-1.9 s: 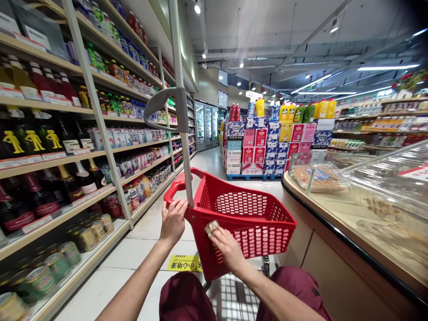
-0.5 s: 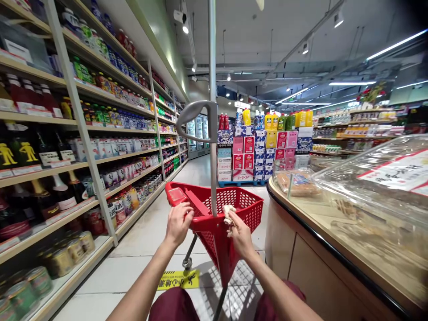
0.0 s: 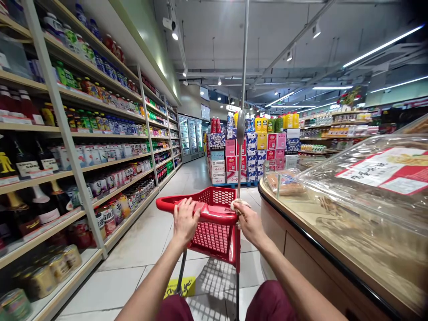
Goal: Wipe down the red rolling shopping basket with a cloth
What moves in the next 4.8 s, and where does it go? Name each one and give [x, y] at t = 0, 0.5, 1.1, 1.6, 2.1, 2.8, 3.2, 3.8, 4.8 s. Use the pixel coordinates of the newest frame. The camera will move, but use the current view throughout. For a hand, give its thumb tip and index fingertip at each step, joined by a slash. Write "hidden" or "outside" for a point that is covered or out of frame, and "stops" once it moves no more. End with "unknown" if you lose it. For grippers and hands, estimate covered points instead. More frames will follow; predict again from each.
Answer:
red rolling shopping basket: [214, 223] [210, 226] [206, 229] [203, 225] [203, 225] [205, 225] [204, 228] [205, 223] [206, 224]
white cloth: [237, 206] [216, 213] [200, 203] [194, 203] [213, 211] [212, 209] [216, 211] [194, 206] [193, 204]
left hand: [201, 209]/[201, 203] [216, 217]/[218, 201] [205, 210]/[208, 200] [199, 208]/[202, 200] [206, 212]/[209, 203] [205, 209]/[208, 201] [213, 211]/[213, 202] [197, 206]/[197, 201] [203, 205]/[204, 199]
right hand: [240, 214]/[228, 204] [224, 206]/[221, 190] [227, 204]/[228, 191] [223, 204]/[223, 191] [219, 202]/[220, 190] [223, 202]/[222, 192] [227, 200]/[225, 192] [225, 198]/[223, 190] [228, 201]/[226, 190]

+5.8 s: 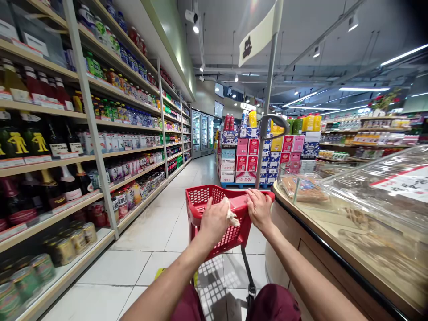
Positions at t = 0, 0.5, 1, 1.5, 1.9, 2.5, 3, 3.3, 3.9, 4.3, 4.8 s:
red rolling shopping basket: [221, 218] [202, 223] [197, 231] [206, 235] [215, 234] [219, 236] [219, 235] [220, 234] [219, 233] [218, 231] [215, 234]
white cloth: [231, 214] [231, 224] [232, 223] [188, 232] [180, 233] [204, 239] [194, 234] [205, 233] [177, 228] [183, 229] [193, 232]
left hand: [231, 217]/[231, 205] [227, 223]/[227, 209] [226, 228]/[227, 214] [196, 236]/[198, 223] [187, 238]/[190, 226] [192, 241]/[196, 229] [186, 239]/[190, 227] [197, 236]/[201, 226] [184, 231]/[187, 223] [188, 229]/[190, 223] [191, 231]/[193, 223]
right hand: [248, 198]/[242, 193] [244, 211]/[236, 211] [255, 211]/[252, 211] [237, 220]/[235, 219] [240, 228]/[237, 223] [238, 231]/[234, 228] [238, 234]/[233, 229] [237, 234]/[233, 229] [240, 233]/[236, 230] [238, 233]/[235, 229] [234, 233]/[230, 230]

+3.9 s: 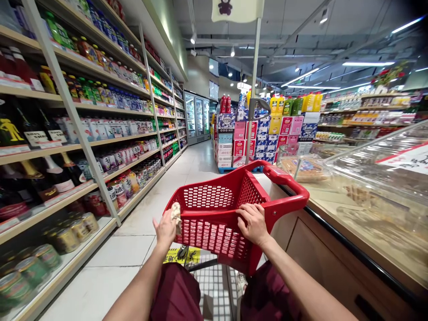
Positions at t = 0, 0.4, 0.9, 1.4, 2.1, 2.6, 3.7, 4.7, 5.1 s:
red rolling shopping basket: [219, 218] [218, 216] [215, 219] [207, 220] [212, 219] [210, 218] [215, 222] [215, 220] [213, 218]
white cloth: [176, 215] [183, 215] [192, 218] [232, 206] [245, 208] [252, 209] [162, 242] [209, 232] [230, 216]
left hand: [183, 218]/[186, 209] [187, 215]/[190, 210] [190, 217]/[192, 209] [227, 205]/[236, 205] [206, 227]/[210, 213] [206, 229]/[210, 212] [152, 251]/[153, 228] [187, 238]/[188, 218] [207, 237]/[213, 217]
right hand: [240, 217]/[236, 214] [239, 217]/[236, 214] [234, 218]/[230, 215] [231, 213]/[236, 201] unknown

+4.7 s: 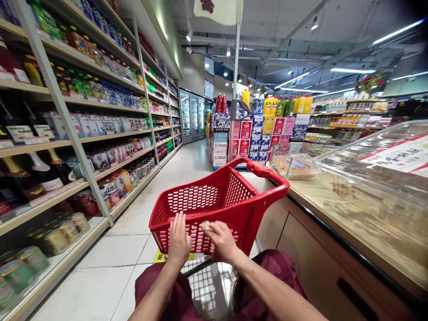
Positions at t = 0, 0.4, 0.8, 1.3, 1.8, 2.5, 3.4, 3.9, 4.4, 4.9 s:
white cloth: [206, 226] [227, 211] [249, 202] [261, 211] [248, 198] [247, 201] [250, 192] [269, 179] [235, 202] [241, 197]
left hand: [185, 232]/[186, 214] [204, 232]/[210, 212] [211, 230]/[216, 211] [217, 226]/[222, 206] [216, 227]/[222, 207] [217, 228]/[221, 207] [218, 229]/[223, 208] stops
right hand: [208, 234]/[204, 229] [229, 223]/[223, 218] [250, 216]/[243, 210] [265, 214]/[258, 211] [261, 200]/[253, 192] [260, 195]/[252, 188] [257, 193]/[249, 188] [261, 187]/[255, 183] [242, 197]/[237, 194] [243, 187]/[238, 186]

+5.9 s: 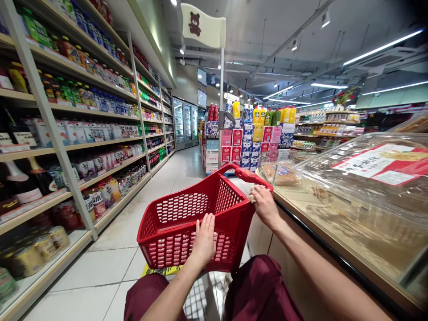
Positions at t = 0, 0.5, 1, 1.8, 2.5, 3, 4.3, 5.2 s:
red rolling shopping basket: [199, 221] [200, 221] [200, 223] [201, 223] [205, 222] [204, 219] [204, 217] [207, 215]
white cloth: [252, 196] [237, 211] [239, 203] [232, 207] [211, 214] [226, 209] [222, 210] [203, 217]
left hand: [208, 242]/[214, 217] [207, 240]/[213, 218] [198, 242]/[203, 220] [188, 243]/[192, 222] [189, 245]/[194, 222] [192, 243]/[196, 221] [185, 244]/[185, 222] [182, 245]/[181, 223]
right hand: [249, 201]/[243, 196] [247, 204]/[239, 199] [240, 206]/[233, 200] [229, 207]/[224, 201] [221, 220]/[213, 215] [227, 210]/[219, 205] [225, 210]/[217, 204] [207, 219]/[200, 213]

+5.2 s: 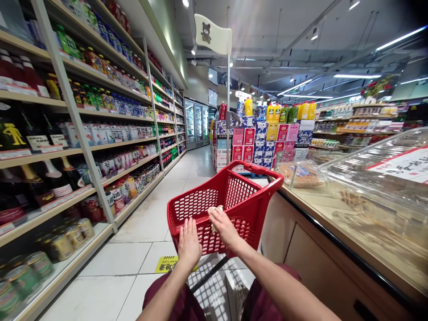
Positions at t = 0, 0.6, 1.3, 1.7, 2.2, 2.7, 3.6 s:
red rolling shopping basket: [219, 214] [219, 213] [225, 206] [226, 203] [224, 205] [225, 206] [221, 206]
white cloth: [215, 216] [225, 210] [222, 223] [224, 225] [229, 220] [238, 222] [225, 228]
left hand: [194, 243]/[193, 221] [191, 244]/[189, 225] [207, 244]/[209, 225] [212, 247]/[215, 226] [212, 250]/[215, 228] [204, 241]/[205, 223] [200, 246]/[205, 226]
right hand: [219, 219]/[212, 212] [226, 207]/[219, 203] [229, 226]/[221, 219] [231, 231]/[223, 224] [231, 227]/[223, 221] [241, 229]/[232, 222] [232, 232]/[224, 224]

